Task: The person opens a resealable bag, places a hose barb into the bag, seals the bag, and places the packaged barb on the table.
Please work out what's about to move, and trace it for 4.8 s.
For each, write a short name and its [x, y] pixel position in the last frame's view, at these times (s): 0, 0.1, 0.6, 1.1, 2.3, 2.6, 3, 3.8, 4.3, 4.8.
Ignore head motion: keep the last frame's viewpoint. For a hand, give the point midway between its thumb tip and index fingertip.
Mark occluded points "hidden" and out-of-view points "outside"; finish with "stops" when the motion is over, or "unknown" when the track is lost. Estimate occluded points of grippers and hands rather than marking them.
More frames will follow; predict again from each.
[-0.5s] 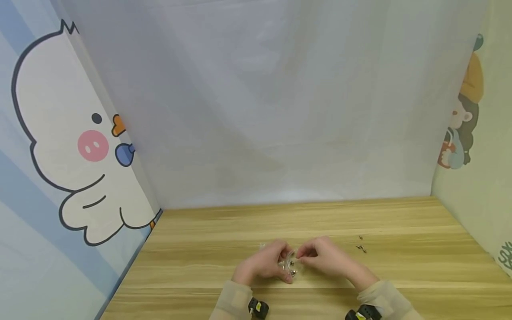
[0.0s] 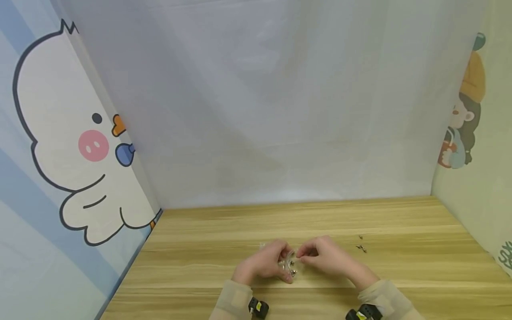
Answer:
right hand: [293, 253] [293, 253] [302, 249] [319, 245] [355, 245] stops

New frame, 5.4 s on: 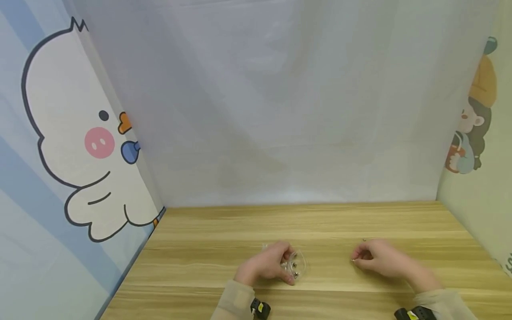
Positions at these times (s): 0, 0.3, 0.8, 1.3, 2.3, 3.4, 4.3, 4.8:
small metal hose barb: [354, 260] [335, 263] [314, 261] [302, 261] [301, 261] hidden hidden hidden
right hand: [344, 256] [327, 258] [307, 256] [298, 255] [298, 255] [330, 245] [355, 246] [356, 247]

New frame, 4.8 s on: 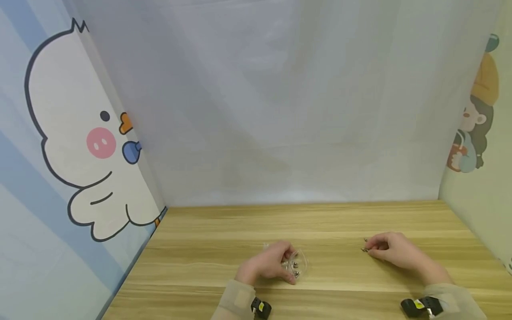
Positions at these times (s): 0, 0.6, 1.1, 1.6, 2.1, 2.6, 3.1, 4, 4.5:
small metal hose barb: [366, 251] [366, 252] [367, 252] [368, 253] [350, 256] [320, 266] [304, 260] [301, 254] hidden
right hand: [357, 246] [357, 247] [358, 248] [359, 249] [341, 252] [313, 261] [298, 255] [298, 249] [299, 250]

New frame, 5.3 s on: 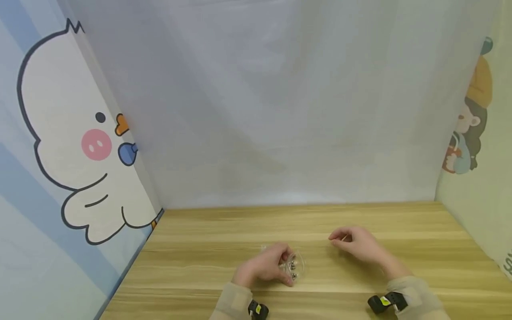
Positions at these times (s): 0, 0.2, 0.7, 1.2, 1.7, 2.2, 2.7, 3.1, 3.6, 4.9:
small metal hose barb: [361, 251] [361, 251] [361, 251] [361, 251] [360, 250] [359, 251] [359, 251] [359, 250] [347, 253] [298, 262]
right hand: [323, 237] [334, 234] [351, 243] [351, 246] [351, 245] [351, 245] [351, 245] [351, 245] [338, 248] [295, 256]

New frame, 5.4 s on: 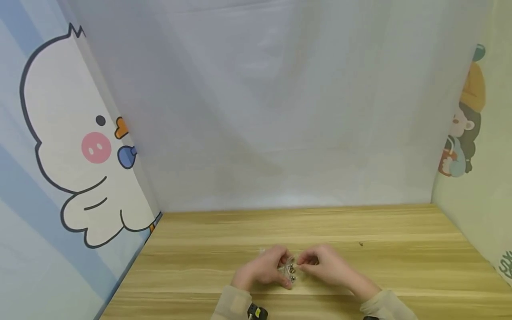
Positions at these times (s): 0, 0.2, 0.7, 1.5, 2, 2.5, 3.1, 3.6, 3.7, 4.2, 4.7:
small metal hose barb: [361, 244] [361, 244] [361, 244] [361, 244] [361, 244] [361, 244] [360, 245] [361, 246] [361, 246] [361, 247] [340, 250]
right hand: [293, 260] [293, 260] [306, 250] [354, 233] [352, 238] [351, 239] [352, 240] [352, 241] [352, 241] [352, 242] [331, 247]

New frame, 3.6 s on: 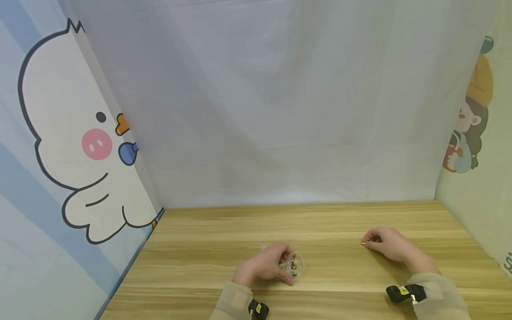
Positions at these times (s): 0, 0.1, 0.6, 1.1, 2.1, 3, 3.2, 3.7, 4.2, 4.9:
clear resealable plastic bag: [292, 265] [292, 265] [292, 265] [292, 264] [291, 266] [291, 267] [291, 267] [290, 272] [300, 276] [306, 279]
small metal hose barb: [363, 244] [363, 244] [363, 244] [341, 247] [301, 259] hidden hidden hidden hidden hidden
left hand: [287, 264] [287, 264] [288, 264] [288, 264] [288, 265] [289, 262] [289, 261] [289, 247] [296, 239] [297, 245]
right hand: [354, 238] [354, 238] [354, 240] [333, 244] [296, 254] [292, 276] [295, 276] [307, 264] [316, 260] [317, 249]

